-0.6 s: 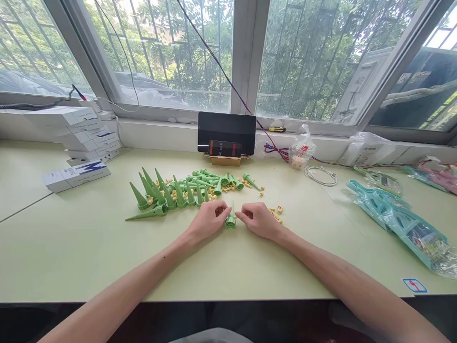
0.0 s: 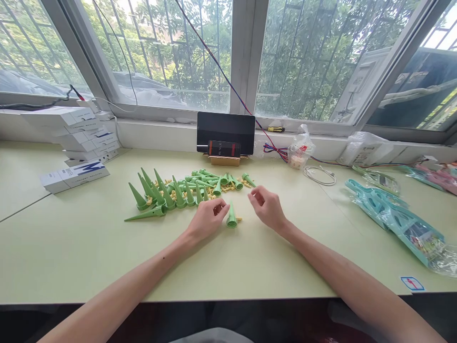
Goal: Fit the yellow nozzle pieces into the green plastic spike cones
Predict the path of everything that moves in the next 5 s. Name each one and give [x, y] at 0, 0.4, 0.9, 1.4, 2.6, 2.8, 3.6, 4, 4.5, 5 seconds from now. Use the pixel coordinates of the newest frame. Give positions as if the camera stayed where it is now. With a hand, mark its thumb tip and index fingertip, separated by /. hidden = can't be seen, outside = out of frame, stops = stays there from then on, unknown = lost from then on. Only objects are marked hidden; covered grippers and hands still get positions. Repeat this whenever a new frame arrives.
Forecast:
yellow nozzle piece: hidden hidden hidden hidden [242, 209] [241, 211] [239, 214] [237, 207] [234, 206] [233, 205]
left hand: [230, 205]/[226, 215] [231, 206]/[225, 217] [223, 202]/[227, 199] [226, 203]/[227, 203] [239, 218]/[235, 219] [239, 218]/[234, 220] [239, 219]/[234, 220] [233, 211]/[234, 214] [232, 208]/[234, 214] [231, 206]/[233, 209]
right hand: [250, 195]/[253, 199] [260, 188]/[266, 198] [257, 197]/[261, 202] [258, 201]/[258, 202] [242, 203]/[239, 206] [241, 205]/[238, 210] [239, 207]/[237, 213] [241, 204]/[236, 207] [237, 210]/[233, 209] [237, 209]/[233, 208]

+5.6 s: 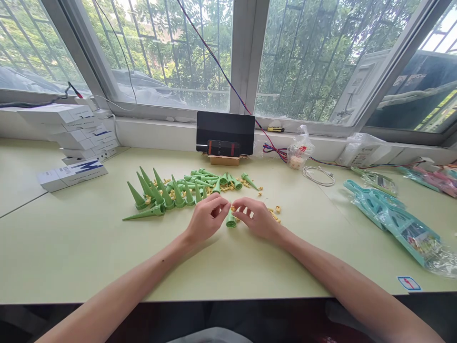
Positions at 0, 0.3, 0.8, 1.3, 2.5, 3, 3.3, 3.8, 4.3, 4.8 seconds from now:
green plastic spike cone: [231, 218] [231, 218] [231, 218] [231, 218] [233, 222] [230, 209] [228, 207] stops
yellow nozzle piece: [233, 208] [233, 208] [232, 205] [241, 199] [240, 201] [236, 207] stops
left hand: [230, 205]/[230, 211] [230, 205]/[230, 213] [230, 204]/[228, 213] [230, 207]/[228, 212] [237, 218]/[235, 221] [233, 211]/[233, 206] [230, 209]/[231, 203] [229, 210]/[231, 203] [229, 210]/[232, 200] [230, 206]/[227, 187]
right hand: [234, 213]/[231, 210] [234, 212]/[232, 211] [237, 208]/[233, 209] [241, 201]/[240, 201] [241, 202]/[239, 202] [241, 202]/[239, 202] [241, 203]/[239, 204] [241, 204]/[240, 208] [240, 206]/[238, 209] [237, 208]/[236, 211]

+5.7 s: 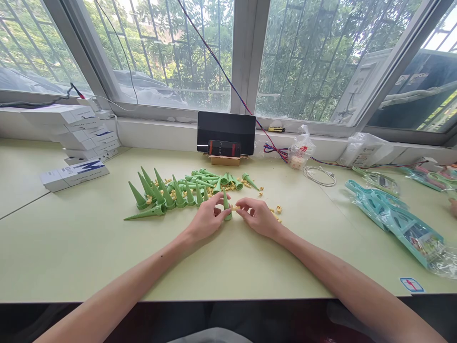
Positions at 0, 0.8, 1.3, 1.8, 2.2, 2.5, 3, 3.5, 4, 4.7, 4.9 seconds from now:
right hand: [238, 209]/[234, 210] [237, 210]/[235, 213] [237, 211]/[236, 214] [236, 213]/[235, 213] [236, 211]/[237, 217] [236, 209]/[243, 220] [237, 209]/[243, 222] [235, 212]/[236, 213] [236, 213]/[237, 216] [237, 211]/[244, 219] [237, 211]/[248, 220]

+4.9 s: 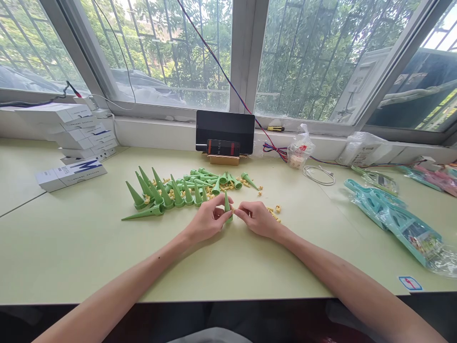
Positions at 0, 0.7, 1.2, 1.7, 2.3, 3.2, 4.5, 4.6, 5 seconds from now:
left hand: [234, 212]/[233, 208] [234, 213]/[233, 208] [232, 211]/[231, 207] [232, 215]/[232, 212] [233, 215]/[232, 213] [233, 217]/[233, 216] stops
right hand: [236, 211]/[247, 220] [236, 208]/[245, 222] [236, 212]/[236, 213] [236, 212]/[239, 217] [237, 211]/[241, 219] [238, 209]/[247, 221] [239, 205]/[246, 219] [238, 207]/[244, 221] [236, 211]/[241, 225]

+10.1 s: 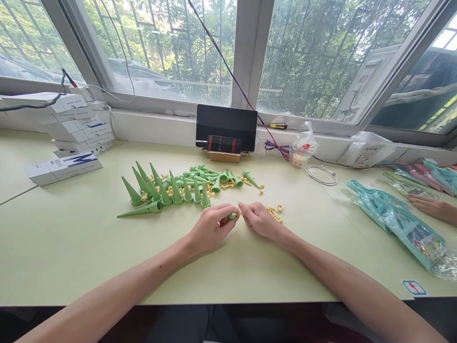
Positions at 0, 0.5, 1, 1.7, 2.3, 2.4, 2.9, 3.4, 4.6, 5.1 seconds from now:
green plastic spike cone: [233, 216] [232, 217] [232, 218] [234, 221] [234, 218] [233, 217] [230, 210] [229, 204] [228, 209] [228, 212]
left hand: [237, 217]/[240, 219] [236, 218]/[241, 220] [235, 219]/[240, 221] [230, 220]/[241, 222] [231, 218]/[242, 217] [232, 217]/[242, 216] [238, 215]/[238, 214] [234, 213]/[235, 208] [231, 204]/[229, 194] [234, 212]/[232, 208]
right hand: [239, 204]/[253, 220] [238, 205]/[253, 220] [238, 205]/[254, 220] [239, 206]/[254, 220] [239, 205]/[254, 219] [239, 205]/[254, 219] [243, 197]/[250, 216] [240, 206]/[238, 210] stops

